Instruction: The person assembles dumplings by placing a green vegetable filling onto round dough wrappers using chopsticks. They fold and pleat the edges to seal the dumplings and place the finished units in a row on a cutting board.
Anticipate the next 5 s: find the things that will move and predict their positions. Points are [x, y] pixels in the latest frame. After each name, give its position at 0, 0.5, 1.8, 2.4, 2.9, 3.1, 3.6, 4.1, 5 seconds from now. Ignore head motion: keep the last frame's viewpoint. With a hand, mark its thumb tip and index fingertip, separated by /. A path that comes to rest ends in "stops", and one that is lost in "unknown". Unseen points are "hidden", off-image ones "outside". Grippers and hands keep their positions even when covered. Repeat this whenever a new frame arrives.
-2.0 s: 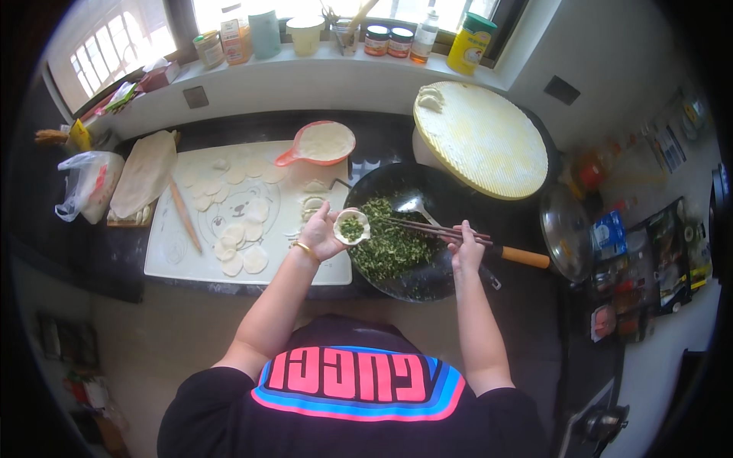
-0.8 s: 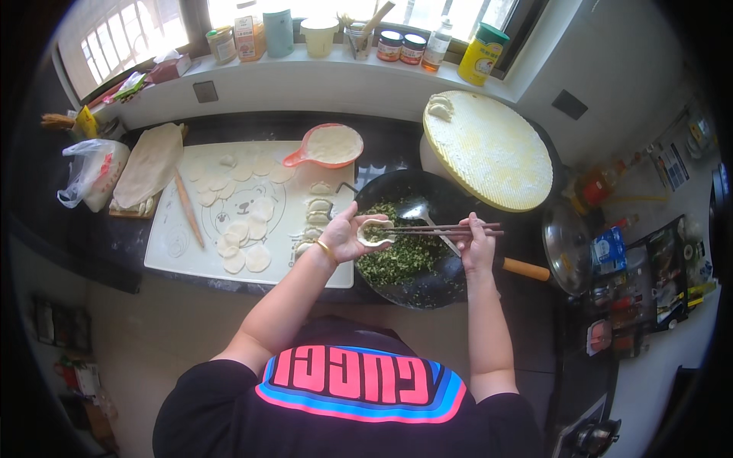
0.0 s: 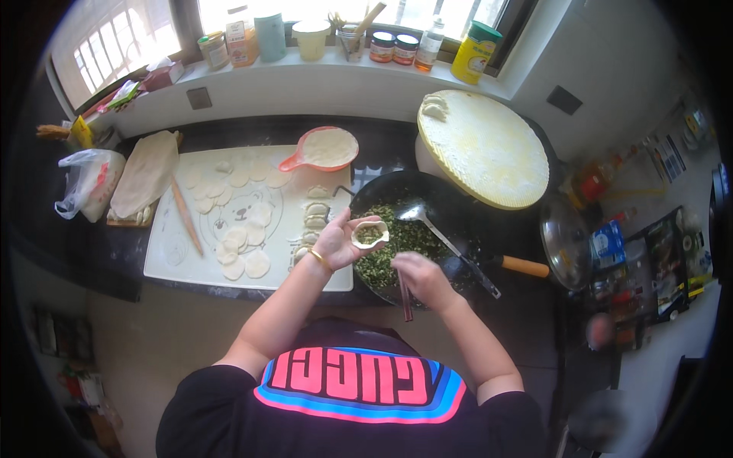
dumpling wrapper with green filling: [369, 235] [380, 234] [381, 239] [389, 246] [368, 281] [354, 310] [338, 347] [339, 364] [337, 346]
left hand: [345, 207]/[378, 218] [385, 241]/[394, 223] [387, 247]/[387, 230] [391, 256]/[397, 237] [374, 294]/[378, 268] [358, 320]/[358, 291] [343, 357]/[340, 331] [347, 371]/[343, 348] [345, 357]/[338, 331]
right hand: [401, 273]/[396, 265] [395, 238]/[400, 234] [401, 247]/[404, 232] [408, 251]/[409, 243] [391, 285]/[390, 281] [373, 317]/[373, 308] [354, 351]/[354, 347] [356, 367]/[357, 365] [354, 347]/[354, 345]

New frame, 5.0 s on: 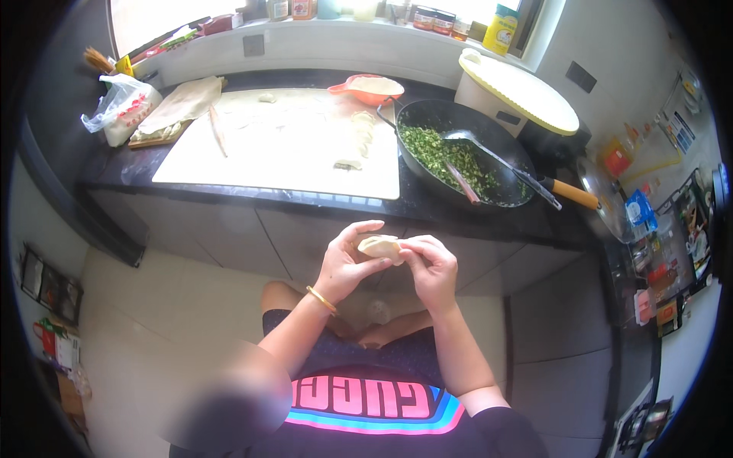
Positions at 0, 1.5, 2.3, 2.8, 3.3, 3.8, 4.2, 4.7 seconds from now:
dumpling wrapper with green filling: [379, 246] [382, 216] [387, 216] [383, 220] stops
left hand: [390, 263]/[383, 224] [391, 233]/[394, 206] [391, 232]/[397, 209] [389, 237]/[386, 188] [388, 235]/[377, 184] unknown
right hand: [402, 250]/[403, 245] [398, 217]/[399, 210] [400, 210]/[399, 205] [398, 209]/[398, 204] [388, 219]/[386, 209] [385, 213]/[386, 207] [390, 205]/[390, 199] [386, 211]/[387, 208]

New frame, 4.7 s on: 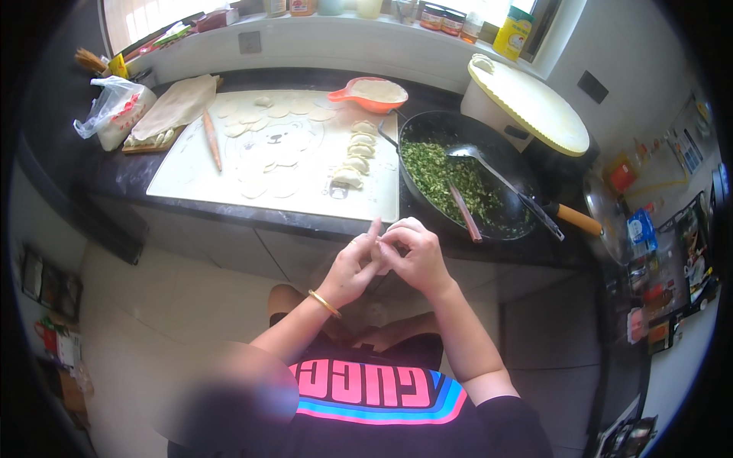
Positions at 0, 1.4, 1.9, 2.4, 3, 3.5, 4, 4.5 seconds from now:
dumpling wrapper with green filling: [378, 253] [380, 259] [378, 263] [376, 267] [370, 257] [345, 232] [331, 199] [332, 195]
left hand: [382, 262]/[377, 219] [390, 268]/[388, 233] [389, 267]/[389, 236] [389, 270]/[389, 239] [380, 262]/[381, 233] [355, 236]/[358, 213] [334, 210]/[338, 190] [337, 206]/[340, 192]
right hand: [384, 243]/[385, 239] [394, 252]/[397, 249] [392, 251]/[394, 248] [390, 253]/[391, 249] [385, 249]/[385, 246] [356, 223]/[361, 222] [348, 204]/[350, 202] [350, 199]/[352, 195]

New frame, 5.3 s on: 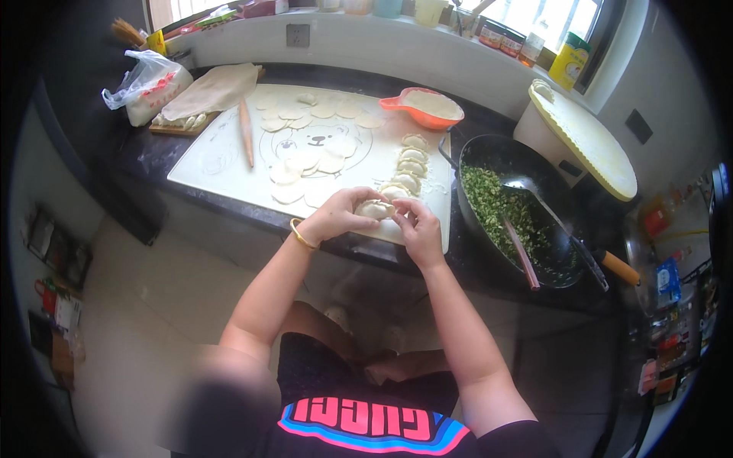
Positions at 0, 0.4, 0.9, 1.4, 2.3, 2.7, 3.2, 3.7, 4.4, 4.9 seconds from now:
dumpling wrapper with green filling: [374, 210] [376, 209] [376, 207] [375, 206] [373, 206] [375, 207] [375, 206] [375, 210] [364, 167] [385, 154]
left hand: [378, 225]/[388, 203] [378, 226]/[390, 201] [379, 219]/[391, 199] [367, 223]/[388, 192] [365, 224]/[388, 188] [363, 225]/[391, 191] [374, 224]/[391, 193] [378, 227]/[393, 200] [361, 171]/[361, 155] [379, 156]/[384, 144]
right hand: [396, 216]/[397, 205] [397, 211]/[398, 206] [396, 213]/[396, 204] [396, 214]/[399, 205] [397, 213]/[397, 207] [398, 212]/[399, 208] [399, 211]/[401, 208] [395, 215]/[396, 215] [367, 231]/[372, 207] [368, 235]/[373, 210]

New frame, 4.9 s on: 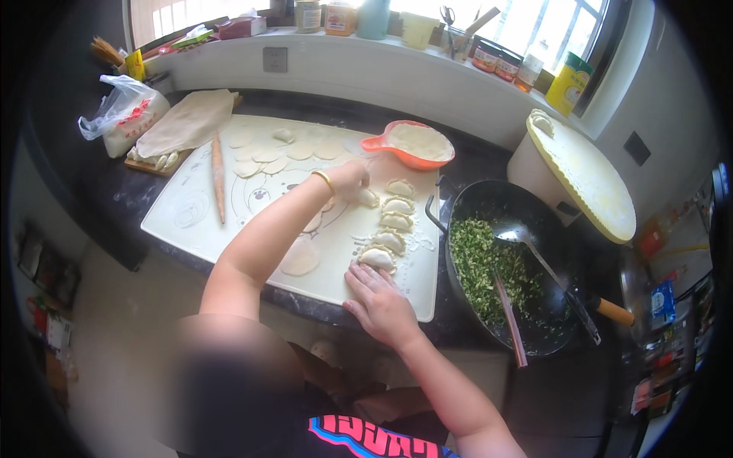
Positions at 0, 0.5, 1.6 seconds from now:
dumpling wrapper with green filling: [365, 197] [373, 175] [364, 178]
left hand: [359, 201]/[364, 185] [374, 184]/[376, 170] [319, 196]/[315, 180]

